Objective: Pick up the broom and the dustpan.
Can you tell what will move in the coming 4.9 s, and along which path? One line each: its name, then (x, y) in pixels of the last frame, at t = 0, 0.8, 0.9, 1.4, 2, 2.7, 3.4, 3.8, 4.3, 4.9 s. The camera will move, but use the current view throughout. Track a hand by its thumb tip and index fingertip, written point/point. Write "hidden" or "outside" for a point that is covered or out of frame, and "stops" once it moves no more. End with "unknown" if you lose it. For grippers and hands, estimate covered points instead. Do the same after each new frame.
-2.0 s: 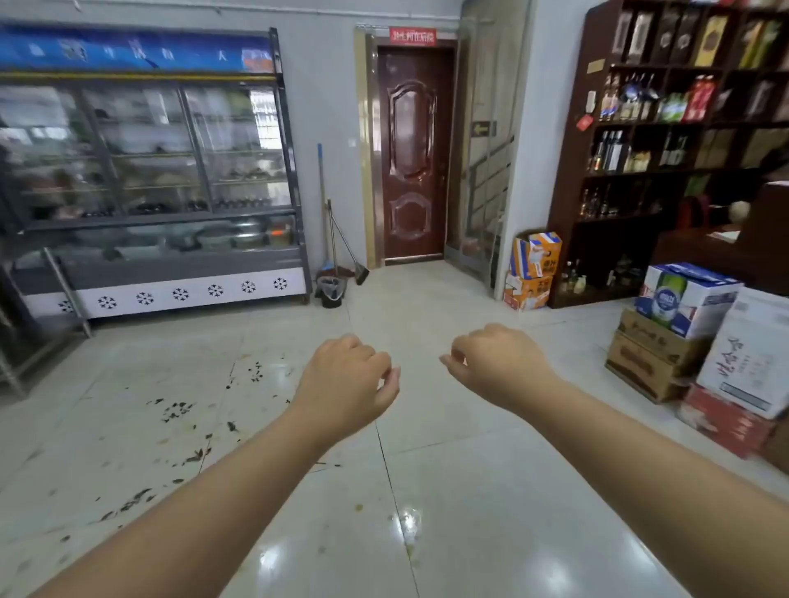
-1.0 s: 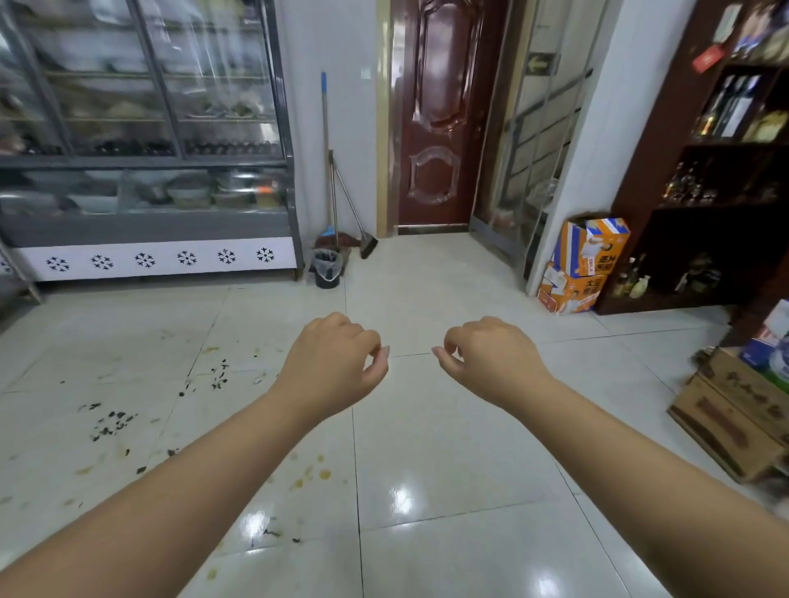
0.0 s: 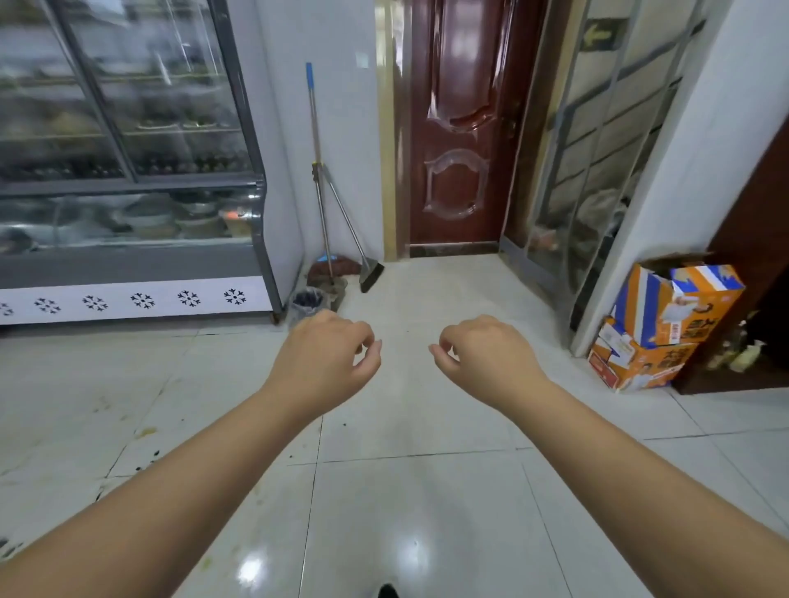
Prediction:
gray broom with yellow hanging loop: (349, 227) (349, 227) (349, 227) (349, 227) (349, 227) (349, 227) (349, 227) (349, 227) (342, 223) (351, 198)
left hand: (377, 334)/(367, 343) (418, 169)/(410, 175) (423, 168)/(417, 174) (417, 168)/(411, 173) (394, 152)/(392, 159) (378, 168)/(377, 171) (346, 171)/(347, 173) (340, 188)/(341, 189) (343, 195)/(344, 196) (359, 178)/(357, 182)
right hand: (430, 334)/(442, 340) (429, 174)/(435, 181) (431, 173)/(436, 179) (429, 165)/(432, 170) (408, 151)/(413, 157) (389, 162)/(394, 165) (353, 166)/(358, 163) (340, 190)/(345, 186) (332, 197)/(335, 200) (350, 169)/(352, 173)

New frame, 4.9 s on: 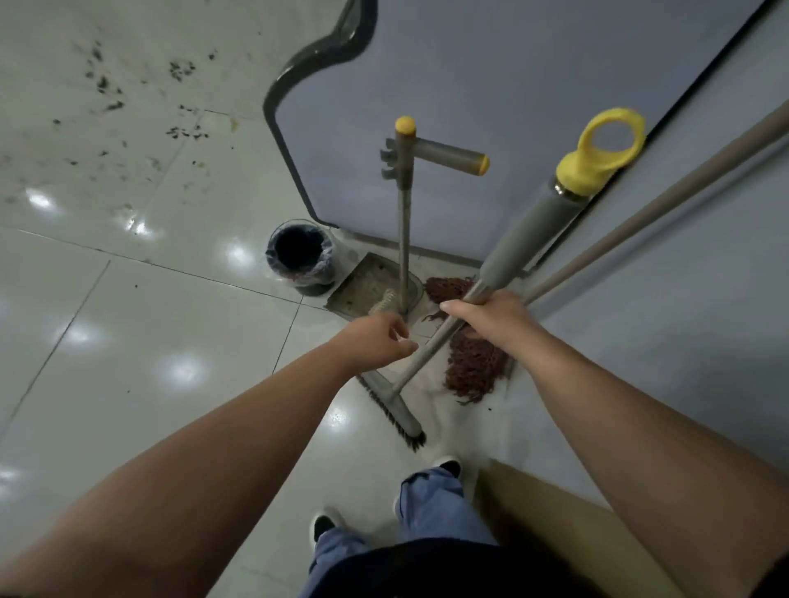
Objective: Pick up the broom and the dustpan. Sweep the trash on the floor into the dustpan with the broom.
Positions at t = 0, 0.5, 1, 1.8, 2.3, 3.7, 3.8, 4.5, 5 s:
gray broom with yellow hanging loop: (444, 333) (260, 356) (233, 396) (469, 368) (554, 315) (516, 358) (494, 355) (280, 389) (177, 365)
long-handled gray dustpan: (402, 284) (402, 284) (402, 284) (402, 284) (402, 284) (386, 338) (377, 356) (153, 462) (51, 461)
left hand: (418, 342)/(407, 335) (172, 379)/(192, 420) (120, 430)/(97, 505) (376, 315)/(380, 355) (436, 189)/(450, 224) (331, 249)/(339, 288) (287, 255)/(298, 297) outside outside
right hand: (438, 300)/(450, 318) (230, 320)/(249, 341) (0, 405)/(111, 431) (465, 354)/(529, 410) (575, 276)/(608, 288) (545, 387)/(572, 407) (528, 383)/(551, 411) (252, 431)/(256, 459) (136, 396)/(126, 403)

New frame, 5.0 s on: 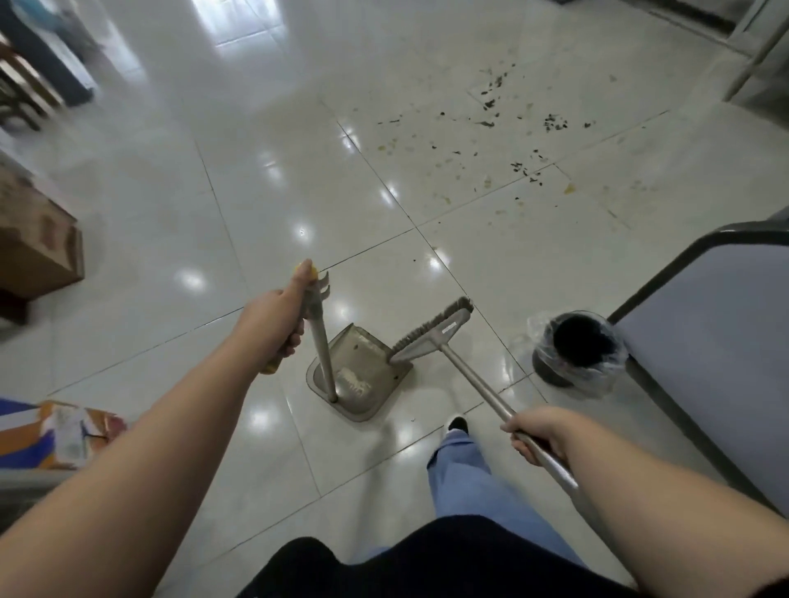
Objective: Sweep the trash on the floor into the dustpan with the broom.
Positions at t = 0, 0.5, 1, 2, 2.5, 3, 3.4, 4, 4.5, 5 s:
gray broom with yellow hanging loop: (489, 396) (476, 243) (442, 177) (448, 136) (459, 124) (438, 117) (467, 113) (547, 67) (564, 60) (605, 51)
long-handled gray dustpan: (343, 374) (365, 315) (370, 255) (351, 222) (349, 218) (357, 225) (366, 211) (411, 173) (443, 154) (455, 136)
left hand: (310, 258)/(308, 320) (316, 146)/(316, 200) (324, 69)/(316, 115) (397, 33)/(375, 64) (401, 26)/(379, 57) (411, 31)/(389, 56) (445, 19)/(427, 43) outside outside outside
right hand: (507, 433)/(513, 441) (484, 272)/(485, 267) (445, 199)/(446, 187) (459, 134)/(461, 133) (461, 126)/(469, 127) (448, 120)/(443, 109) (475, 113)/(474, 103) (557, 66)/(557, 54) (577, 58)/(578, 52) (609, 56)/(613, 45)

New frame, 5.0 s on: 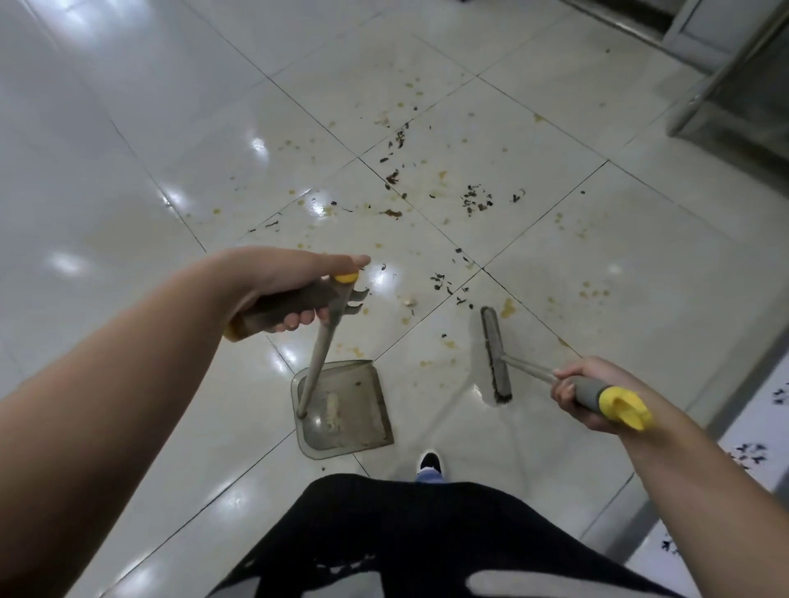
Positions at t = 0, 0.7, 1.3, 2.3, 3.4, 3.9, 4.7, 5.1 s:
gray broom with yellow hanging loop: (540, 372) (359, 465) (421, 387) (491, 376) (516, 263) (494, 216) (491, 253) (464, 184)
long-handled gray dustpan: (324, 403) (145, 470) (230, 430) (294, 377) (420, 194) (378, 183) (363, 185) (354, 185)
small pile of dark scraps: (451, 287) (451, 287) (451, 287) (451, 287) (451, 287) (451, 287) (423, 284) (419, 284)
left hand: (383, 262)/(326, 316) (229, 319)/(181, 377) (277, 297)/(239, 354) (328, 221)/(290, 280) (467, 101)/(439, 143) (425, 98)/(398, 144) (407, 96)/(384, 150) (392, 100)/(372, 149)
right hand: (549, 375)/(555, 377) (383, 479)/(381, 486) (442, 386)/(439, 397) (501, 390)/(499, 395) (495, 273)/(499, 267) (489, 236)/(491, 228) (510, 281)/(504, 273) (467, 209)/(471, 208)

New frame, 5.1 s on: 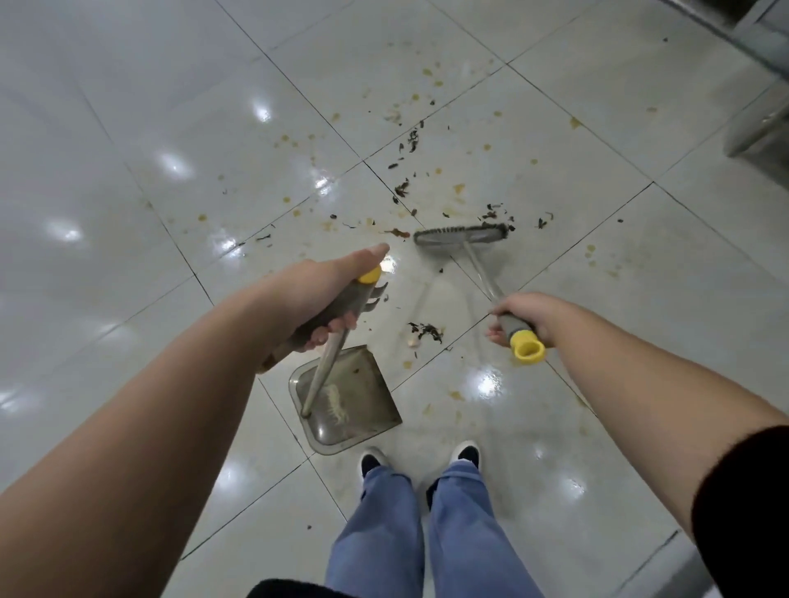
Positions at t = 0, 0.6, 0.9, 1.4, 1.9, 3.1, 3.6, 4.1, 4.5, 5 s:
gray broom with yellow hanging loop: (488, 286) (508, 387) (459, 305) (418, 324) (436, 352) (395, 378) (411, 374) (422, 390) (488, 326) (514, 272)
long-handled gray dustpan: (327, 395) (321, 416) (293, 421) (261, 407) (232, 443) (217, 450) (243, 453) (210, 464) (209, 436) (324, 310)
left hand: (394, 247)/(359, 322) (363, 261)/(328, 342) (281, 220)/(257, 312) (255, 212)/(244, 297) (234, 255)/(226, 336) (165, 321)/(172, 407) (226, 283)/(227, 367) (200, 255)/(200, 348) (262, 212)/(236, 303) (320, 157)/(313, 248)
right hand: (490, 317)/(496, 323) (545, 443)/(539, 432) (486, 345)/(482, 334) (444, 341)/(438, 337) (454, 383)/(456, 382) (425, 400)/(444, 416) (443, 404)/(457, 415) (454, 413)/(474, 424) (530, 352)/(552, 377) (517, 303)/(524, 304)

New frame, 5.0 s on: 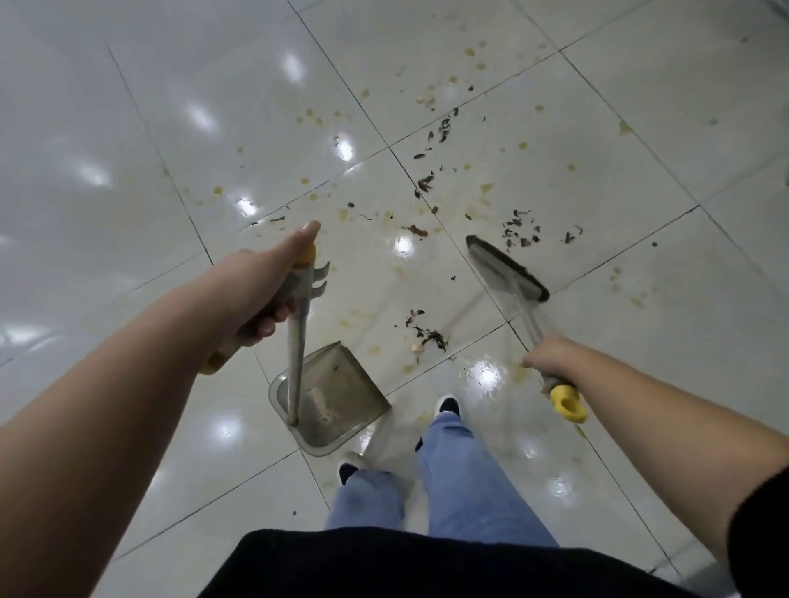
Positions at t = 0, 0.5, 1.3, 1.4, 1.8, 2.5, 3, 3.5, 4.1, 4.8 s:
gray broom with yellow hanging loop: (530, 323) (491, 380) (445, 418) (436, 395) (303, 294) (25, 206) (68, 98) (133, 116) (46, 115) (118, 169)
long-handled gray dustpan: (311, 395) (285, 438) (155, 541) (156, 523) (70, 418) outside outside outside outside outside
left hand: (323, 223)/(308, 314) (304, 261)/(293, 347) (125, 344)/(121, 431) (116, 323)/(114, 409) outside outside outside outside outside outside
right hand: (527, 359)/(536, 358) (496, 428)/(493, 422) (467, 469)/(472, 479) (454, 441)/(457, 449) (330, 323)/(333, 326) (51, 218)/(41, 221) (94, 99)/(75, 99) (163, 123)/(138, 119) (55, 133)/(45, 124) (129, 180)/(107, 176)

